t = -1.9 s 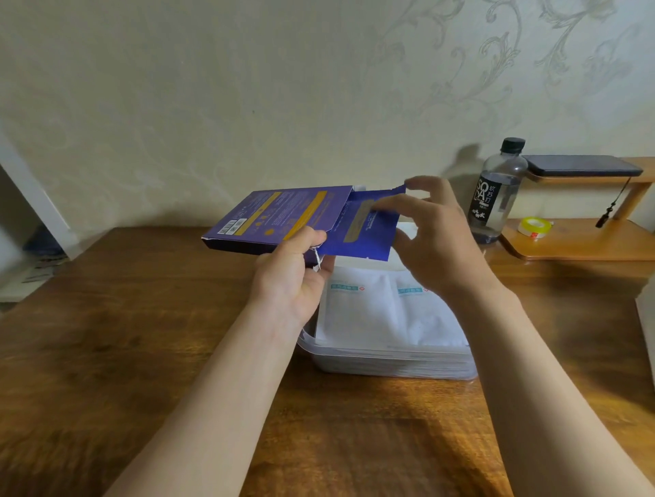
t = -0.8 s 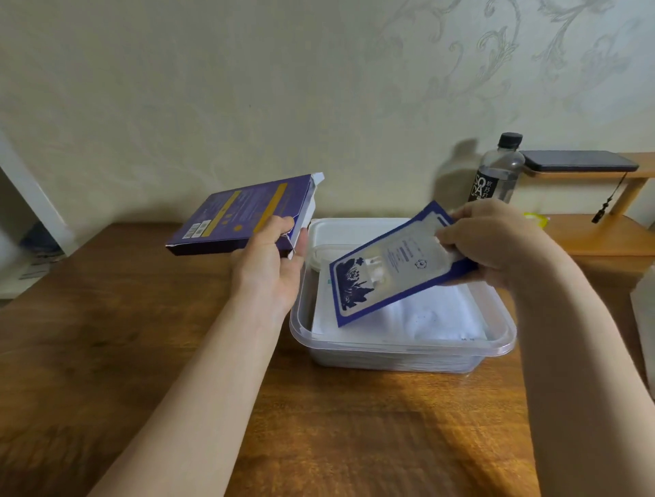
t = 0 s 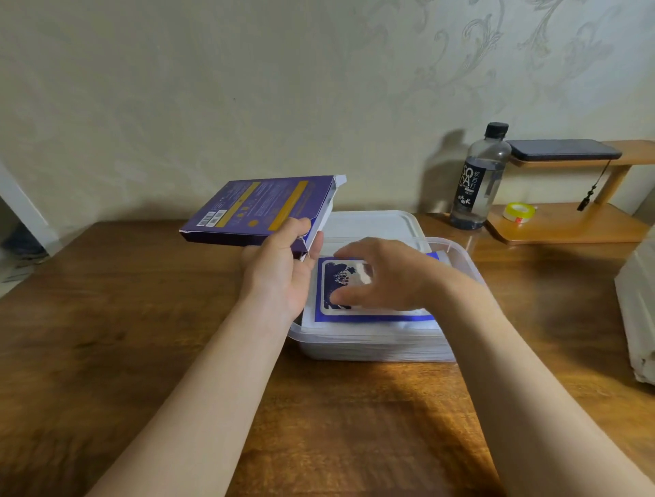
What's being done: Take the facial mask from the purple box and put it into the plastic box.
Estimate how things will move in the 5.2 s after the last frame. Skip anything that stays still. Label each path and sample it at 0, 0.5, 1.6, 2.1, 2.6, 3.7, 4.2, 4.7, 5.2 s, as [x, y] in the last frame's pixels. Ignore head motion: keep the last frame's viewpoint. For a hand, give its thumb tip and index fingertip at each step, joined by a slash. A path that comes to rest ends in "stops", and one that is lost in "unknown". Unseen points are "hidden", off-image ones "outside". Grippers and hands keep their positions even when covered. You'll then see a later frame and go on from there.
right hand: [329, 293]/[332, 253] [338, 306]/[333, 263] [342, 310]/[328, 267] [342, 308]/[327, 269] [350, 306]/[332, 269] [339, 305]/[324, 268] [341, 287]/[332, 252] [328, 218]/[325, 226] [316, 218]/[317, 235]

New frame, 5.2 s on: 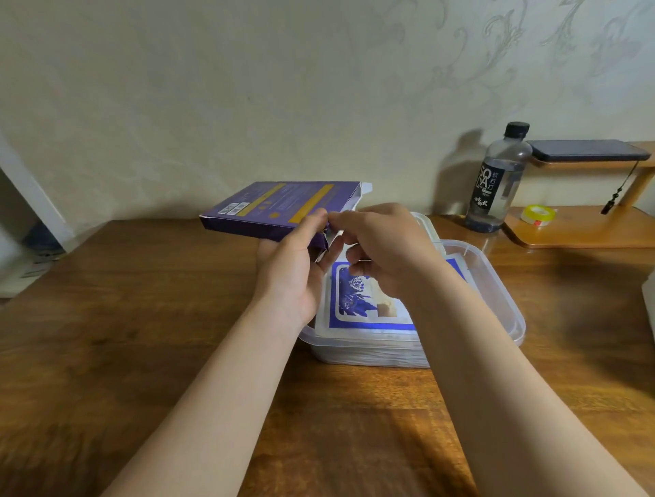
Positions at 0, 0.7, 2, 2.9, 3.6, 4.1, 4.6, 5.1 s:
purple cardboard box: [283, 206] [283, 203] [249, 207] [262, 208] [265, 207] stops
blue-edged facial mask sachet: hidden [348, 207] [355, 196] [398, 278] [397, 291] stops
left hand: [325, 214]/[317, 218] [331, 212]/[321, 210] [301, 219]/[285, 218] [314, 221]/[293, 218] stops
right hand: [330, 219]/[331, 236] [325, 217]/[341, 229] [399, 179]/[405, 196] [437, 249]/[444, 251] [343, 297]/[347, 258] [358, 308]/[347, 265] [359, 313]/[346, 264] [348, 302]/[340, 256]

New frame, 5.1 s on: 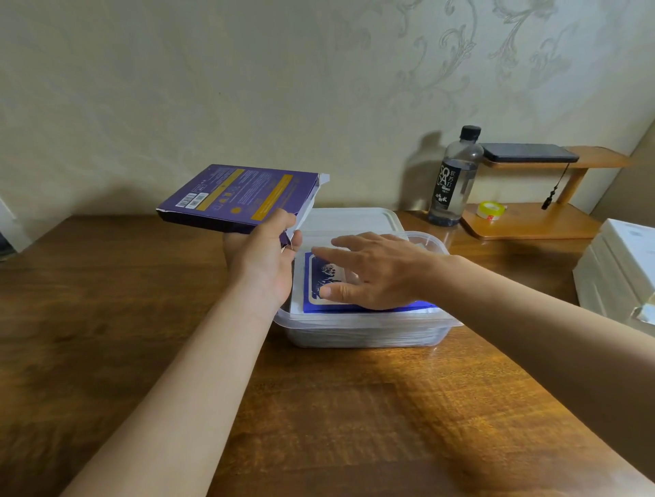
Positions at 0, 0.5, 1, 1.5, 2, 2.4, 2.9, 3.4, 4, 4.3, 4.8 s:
blue-edged facial mask sachet: hidden hidden hidden hidden hidden [312, 195] [307, 203] [309, 204] [394, 206] [375, 257] [365, 278]
left hand: [291, 213]/[267, 210] [291, 215]/[269, 207] [294, 214]/[272, 209] [296, 212]/[279, 204] [292, 204]/[289, 203] [295, 211]/[290, 207] [286, 215]/[267, 212] [292, 217]/[274, 213] [288, 216]/[271, 220] [289, 214]/[267, 213] [287, 213]/[265, 211]
right hand: [321, 288]/[313, 247] [318, 290]/[307, 254] [353, 289]/[338, 254] [333, 214]/[327, 221] [299, 209]/[293, 219] [292, 212]/[298, 218] [370, 194]/[359, 186] [326, 213]/[312, 198] [436, 186]/[431, 197] [403, 241]/[404, 243] [420, 250]/[420, 243]

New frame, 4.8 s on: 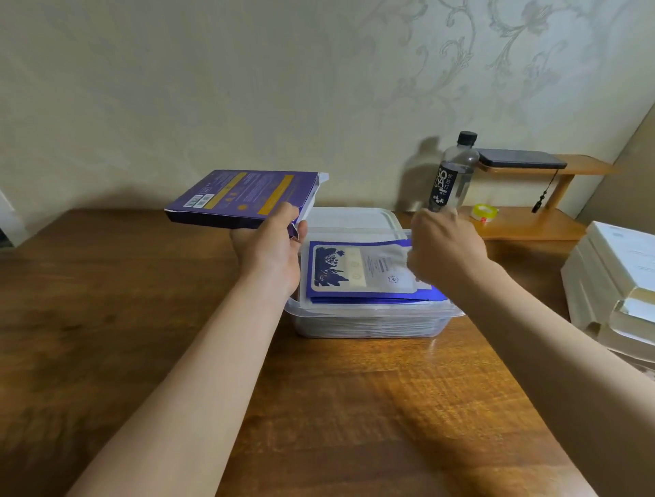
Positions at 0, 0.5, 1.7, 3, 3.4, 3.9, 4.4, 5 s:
purple cardboard box: [247, 197] [247, 194] [250, 191] [264, 202] [265, 201] [264, 198] [255, 200] [239, 204]
blue-edged facial mask sachet: hidden hidden hidden hidden hidden [307, 217] [328, 189] [392, 207]
left hand: [297, 208]/[275, 206] [297, 208]/[277, 204] [299, 209]/[276, 201] [299, 197]/[287, 207] [300, 213]/[294, 217] [303, 217]/[290, 218] [297, 213]/[285, 213] [289, 210]/[263, 212]
right hand: [422, 246]/[422, 239] [333, 271]/[332, 243] [335, 275]/[324, 248] [310, 219]/[292, 226] [301, 229]/[292, 224] [309, 227]/[308, 229] [361, 176]/[359, 180] [446, 174]/[439, 179]

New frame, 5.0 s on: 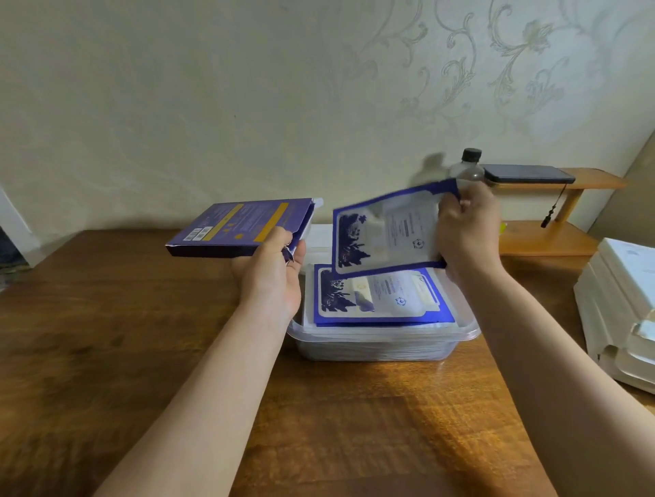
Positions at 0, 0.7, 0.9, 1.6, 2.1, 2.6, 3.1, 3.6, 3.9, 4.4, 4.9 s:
purple cardboard box: [244, 226] [247, 220] [247, 219] [249, 217] [251, 217] [252, 216] [253, 217] [252, 216] [252, 214] [257, 211] [252, 215]
blue-edged facial mask sachet: [395, 231] [376, 294] stops
blue-edged facial mask sachet: hidden hidden hidden hidden hidden hidden hidden hidden [315, 224] [319, 224] [330, 234]
left hand: [293, 232]/[268, 233] [296, 231]/[272, 227] [296, 232]/[273, 227] [295, 231]/[271, 225] [295, 229]/[271, 226] [294, 229]/[274, 225] [295, 229]/[271, 224] [297, 229]/[274, 223] [298, 230]/[277, 223] [304, 235]/[286, 220] [302, 238]/[281, 222]
right hand: [450, 194]/[443, 199] [374, 253]/[377, 241] [339, 282]/[340, 260] [337, 298]/[330, 266] [336, 296]/[330, 259] [322, 307]/[316, 268] [336, 294]/[326, 262] [353, 303]/[343, 268] [349, 256]/[354, 267] [310, 229]/[319, 242] [371, 241]/[374, 253]

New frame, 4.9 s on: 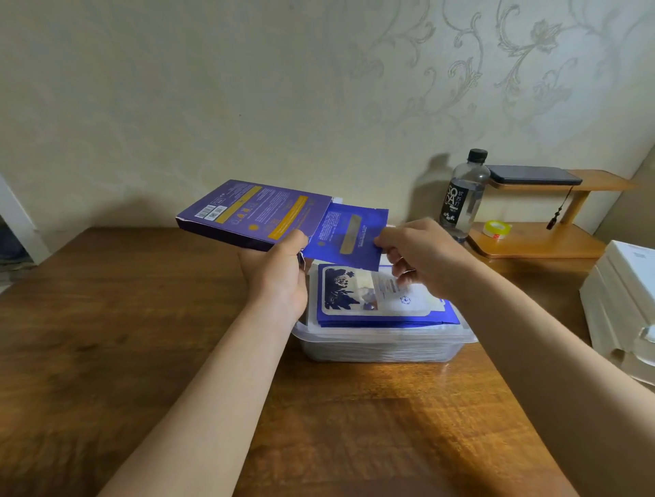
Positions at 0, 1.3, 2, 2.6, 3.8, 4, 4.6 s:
blue-edged facial mask sachet: [336, 235] [386, 267] [379, 291] stops
right hand: [377, 241]/[379, 254] [410, 240]/[402, 253] [340, 274]/[343, 255] [338, 293]/[334, 265] [350, 295]/[343, 261] [352, 301]/[343, 264] [358, 279]/[354, 253]

